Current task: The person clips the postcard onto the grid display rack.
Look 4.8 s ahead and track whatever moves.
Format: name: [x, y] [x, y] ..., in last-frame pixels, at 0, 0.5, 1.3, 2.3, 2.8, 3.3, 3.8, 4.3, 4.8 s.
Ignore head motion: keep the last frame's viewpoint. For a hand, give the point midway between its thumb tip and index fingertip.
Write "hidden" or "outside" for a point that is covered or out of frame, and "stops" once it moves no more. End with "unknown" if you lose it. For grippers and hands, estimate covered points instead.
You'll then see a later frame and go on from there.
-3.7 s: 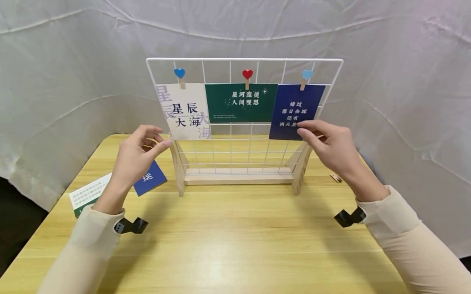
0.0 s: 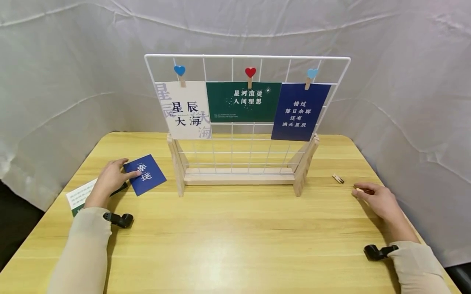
wooden clip with yellow heart: [358, 192] [359, 194] [357, 196] [354, 195] [355, 195] [353, 194] [352, 193] stops
left hand: [137, 165] [136, 169] [135, 173] [134, 166] [131, 161] [131, 157] stops

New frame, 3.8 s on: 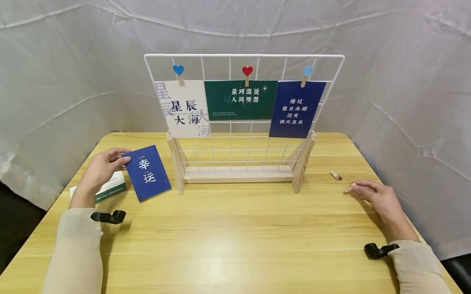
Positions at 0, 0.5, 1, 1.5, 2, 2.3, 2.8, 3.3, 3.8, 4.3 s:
blue postcard with two large Chinese characters: [146, 172] [147, 172] [149, 172] [153, 171] [156, 169] [163, 168] [174, 165] [186, 164] [194, 164] [202, 165]
wooden clip with yellow heart: [349, 189] [347, 189] [346, 189] [345, 188] [344, 188] [342, 187] [342, 183] [335, 178] [323, 171] [309, 166]
left hand: [131, 154] [130, 154] [132, 154] [137, 153] [138, 152] [144, 152] [156, 152] [169, 152] [178, 152] [187, 151]
right hand: [355, 185] [354, 185] [353, 184] [352, 184] [350, 184] [349, 184] [347, 180] [340, 175] [327, 168] [312, 162]

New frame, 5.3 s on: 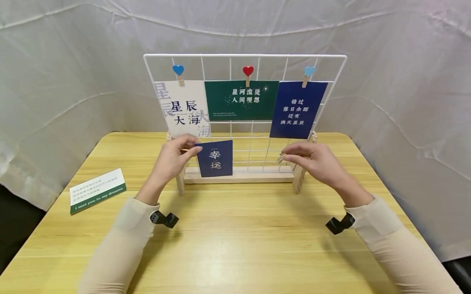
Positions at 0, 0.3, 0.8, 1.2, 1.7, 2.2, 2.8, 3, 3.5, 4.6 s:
wooden clip with yellow heart: [282, 158] [273, 156] [262, 147] [249, 140] [236, 136] [228, 135] [222, 135] stops
right hand: [286, 155] [276, 153] [265, 144] [251, 138] [238, 133] [229, 131] [221, 132] [220, 132] [220, 131] [247, 141]

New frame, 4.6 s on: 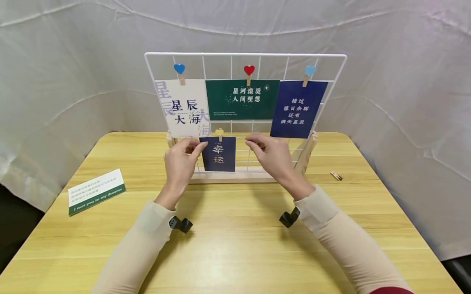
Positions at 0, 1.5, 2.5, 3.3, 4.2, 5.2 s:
left hand: [205, 144] [191, 167] [159, 168] [139, 166] [115, 174] [93, 184]
right hand: [247, 140] [293, 162] [323, 165] [343, 161] [340, 170] [341, 173]

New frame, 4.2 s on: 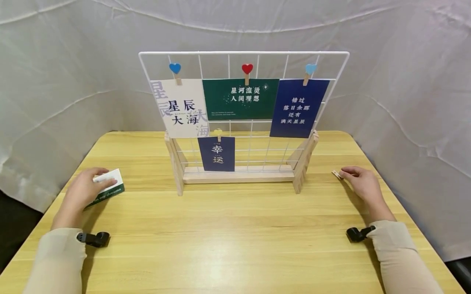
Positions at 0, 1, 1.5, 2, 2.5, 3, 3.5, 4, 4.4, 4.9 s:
white and green postcard: [101, 188] [93, 192] [92, 193] [92, 193] [94, 194] [98, 195] [107, 193] [117, 187] [119, 183] [119, 182]
left hand: [114, 174] [92, 184] [90, 187] [90, 188] [91, 188] [94, 187] [97, 181] [103, 177] [105, 173] [104, 171]

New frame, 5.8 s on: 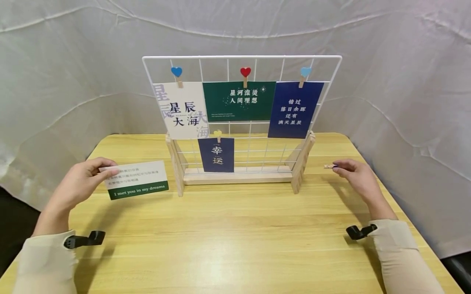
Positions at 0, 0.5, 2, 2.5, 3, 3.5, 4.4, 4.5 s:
white and green postcard: [135, 180] [146, 181] [180, 181] [194, 178] [206, 174] [219, 169] [235, 164] [237, 164]
wooden clip with dark purple heart: [330, 166] [327, 163] [314, 163] [306, 161] [298, 158] [290, 156] [278, 149] [277, 148]
left hand: [118, 170] [131, 171] [165, 171] [180, 168] [193, 164] [207, 160] [224, 155] [226, 154]
right hand: [335, 165] [332, 161] [320, 160] [311, 160] [303, 156] [295, 154] [282, 146] [280, 145]

